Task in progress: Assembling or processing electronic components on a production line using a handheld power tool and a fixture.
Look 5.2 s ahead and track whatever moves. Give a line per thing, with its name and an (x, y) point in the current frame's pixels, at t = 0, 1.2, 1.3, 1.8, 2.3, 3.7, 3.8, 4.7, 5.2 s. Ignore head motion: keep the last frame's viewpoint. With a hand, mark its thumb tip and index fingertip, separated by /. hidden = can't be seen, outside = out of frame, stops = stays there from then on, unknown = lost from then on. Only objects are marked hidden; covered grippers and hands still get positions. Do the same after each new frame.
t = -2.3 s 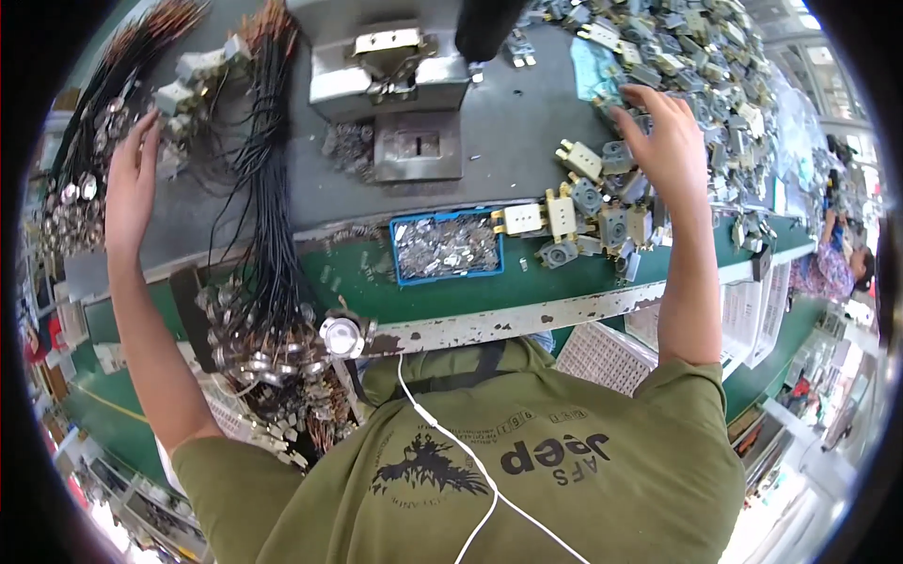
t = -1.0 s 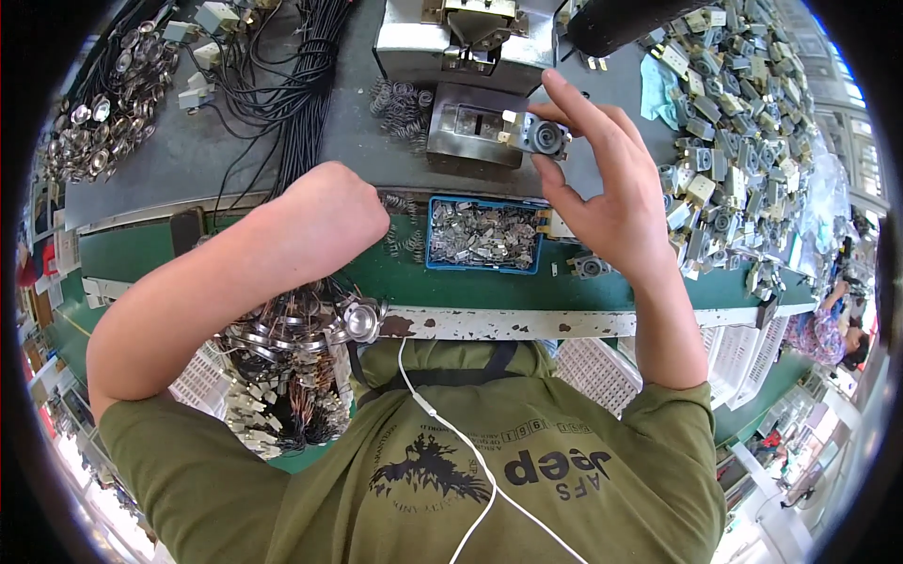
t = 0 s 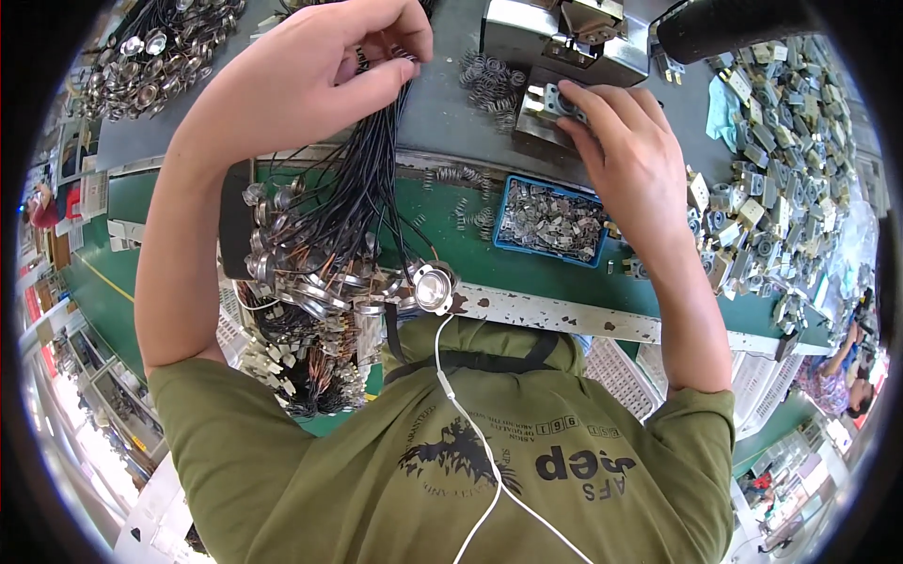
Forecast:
black wire with round metal disc: hidden (392, 164) (395, 166) (495, 127) hidden (544, 129) (560, 141) (576, 189) (600, 156)
left hand: (398, 82)/(408, 63) (327, 208)/(333, 215) (328, 208)/(335, 214) (398, 89)/(410, 71) (352, 103)/(375, 108) (380, 118)/(398, 91) (454, 84)/(467, 56) (559, 115)/(565, 93) (520, 135)/(537, 123)
right hand: (571, 125)/(568, 88) (377, 177)/(389, 176) (388, 158)/(390, 161) (537, 182)/(508, 119) (423, 180)/(418, 149) (589, 176)/(578, 138) (591, 172)/(580, 142) (582, 229)/(591, 191) (608, 170)/(590, 136)

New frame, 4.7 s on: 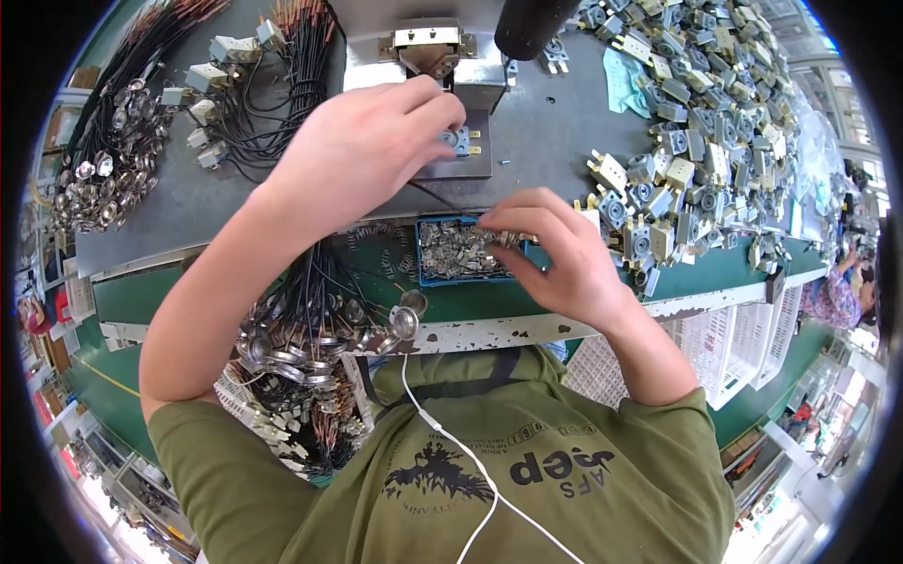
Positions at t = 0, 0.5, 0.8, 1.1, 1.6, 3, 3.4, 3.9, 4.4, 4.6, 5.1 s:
black wire with round metal disc: (473, 216) (485, 178) (475, 172) (477, 179) (453, 137) (455, 130) (449, 139) stops
black electric screwdriver: (533, 23) (533, 23) (533, 23) (533, 23) (533, 23) (533, 23) (533, 23) (640, 8) outside outside outside
left hand: (439, 152)/(438, 130) (401, 186)/(413, 171) (392, 170)/(390, 154) (404, 182)/(403, 170) (392, 202)/(392, 186) (419, 163)/(459, 115) (426, 156)/(440, 128) (428, 156)/(440, 127) (435, 158)/(444, 129) stops
right hand: (494, 249)/(484, 215) (498, 189)/(480, 160) (498, 166)/(457, 150) (489, 167)/(472, 158) (443, 147)/(432, 126) (540, 134)/(527, 78) outside unknown

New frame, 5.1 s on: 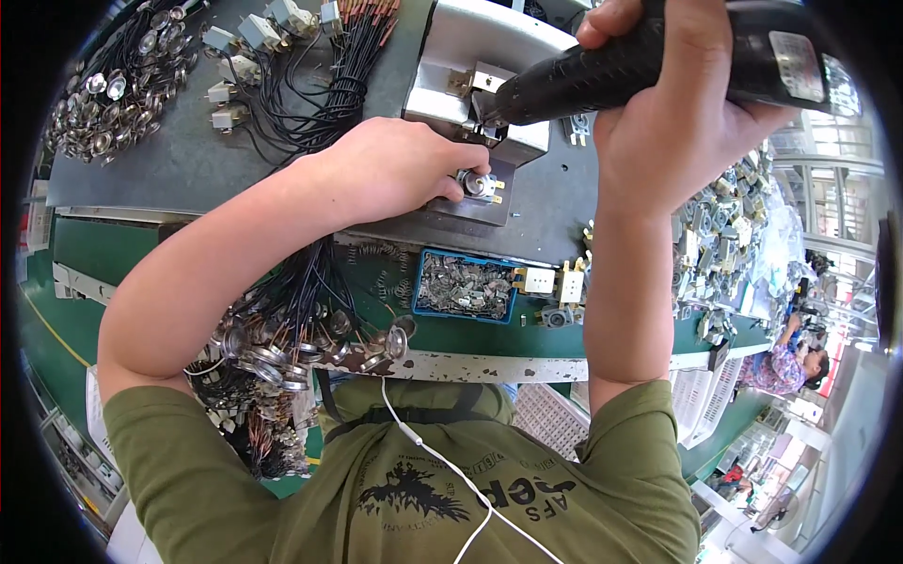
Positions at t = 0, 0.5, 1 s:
black electric screwdriver: (656, 61) (606, 40) (654, 127)

